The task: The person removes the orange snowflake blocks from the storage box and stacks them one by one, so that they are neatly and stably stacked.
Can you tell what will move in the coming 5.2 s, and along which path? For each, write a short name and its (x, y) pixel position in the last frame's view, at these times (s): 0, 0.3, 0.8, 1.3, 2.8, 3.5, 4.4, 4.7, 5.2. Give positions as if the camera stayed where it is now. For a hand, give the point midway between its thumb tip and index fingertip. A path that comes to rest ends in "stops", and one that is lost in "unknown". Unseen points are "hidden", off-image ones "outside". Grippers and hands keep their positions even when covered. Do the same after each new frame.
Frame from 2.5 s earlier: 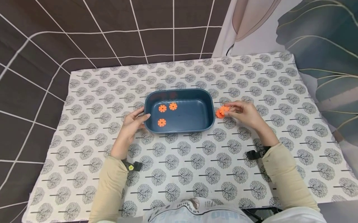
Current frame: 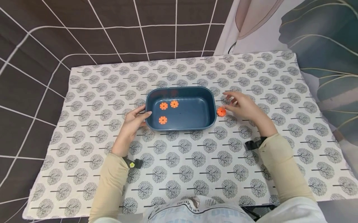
orange snowflake block: (174, 104) (174, 104) (174, 104) (174, 104) (174, 106) (175, 107) (174, 108) (175, 106) (182, 103)
right hand: (226, 101) (219, 94) (199, 92) (180, 97) (173, 105) (174, 106) (174, 110) (174, 109) (181, 104)

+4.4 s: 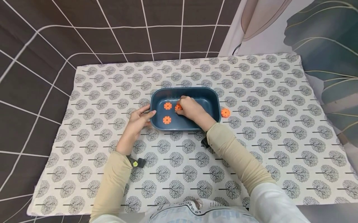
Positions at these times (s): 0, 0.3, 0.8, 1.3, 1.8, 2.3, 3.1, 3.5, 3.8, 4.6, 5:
orange snowflake block: (178, 108) (179, 106) (187, 103) (204, 100) (223, 103) (229, 107) (227, 112) stops
right hand: (178, 110) (178, 109) (186, 104) (203, 102) (224, 103) (230, 107) (227, 112) (227, 113) (227, 113) (229, 108) (220, 103)

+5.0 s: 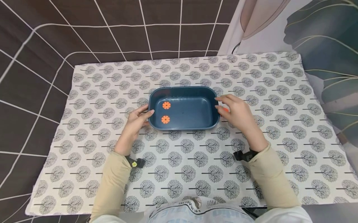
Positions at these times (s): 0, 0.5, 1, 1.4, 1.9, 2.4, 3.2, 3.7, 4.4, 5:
orange snowflake block: (166, 120) (166, 120) (166, 120) (166, 120) (166, 119) (165, 119) (165, 120) (164, 116) (179, 110) (205, 107)
right hand: (218, 103) (192, 105) (173, 113) (166, 118) (164, 119) (165, 120) (166, 123) (163, 118) (178, 111) (206, 108)

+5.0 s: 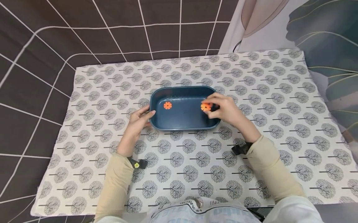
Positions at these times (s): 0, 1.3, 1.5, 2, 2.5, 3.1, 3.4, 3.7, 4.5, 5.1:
orange snowflake block: (206, 107) (227, 110) stops
right hand: (207, 108) (229, 111) (229, 112) (228, 112) (229, 112) (229, 104) (225, 97) (208, 94) (177, 99) (166, 104)

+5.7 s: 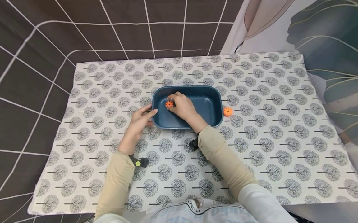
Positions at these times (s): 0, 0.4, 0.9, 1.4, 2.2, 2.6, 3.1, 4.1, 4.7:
right hand: (169, 104) (168, 105) (167, 107) (170, 108) (170, 109) (170, 109) (167, 109) (169, 112) (169, 112)

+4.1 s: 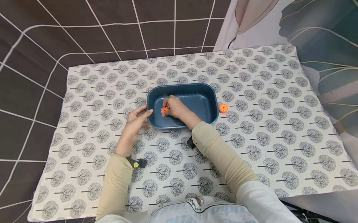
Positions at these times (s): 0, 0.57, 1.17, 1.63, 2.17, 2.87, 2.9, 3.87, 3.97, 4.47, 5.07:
orange snowflake block: (164, 111) (165, 110) (164, 107) (168, 104) (185, 102) (213, 98) (214, 98) (226, 105) (225, 105) stops
right hand: (164, 111) (164, 111) (164, 108) (168, 106) (185, 102) (213, 99) (214, 99) (227, 105) (226, 107) stops

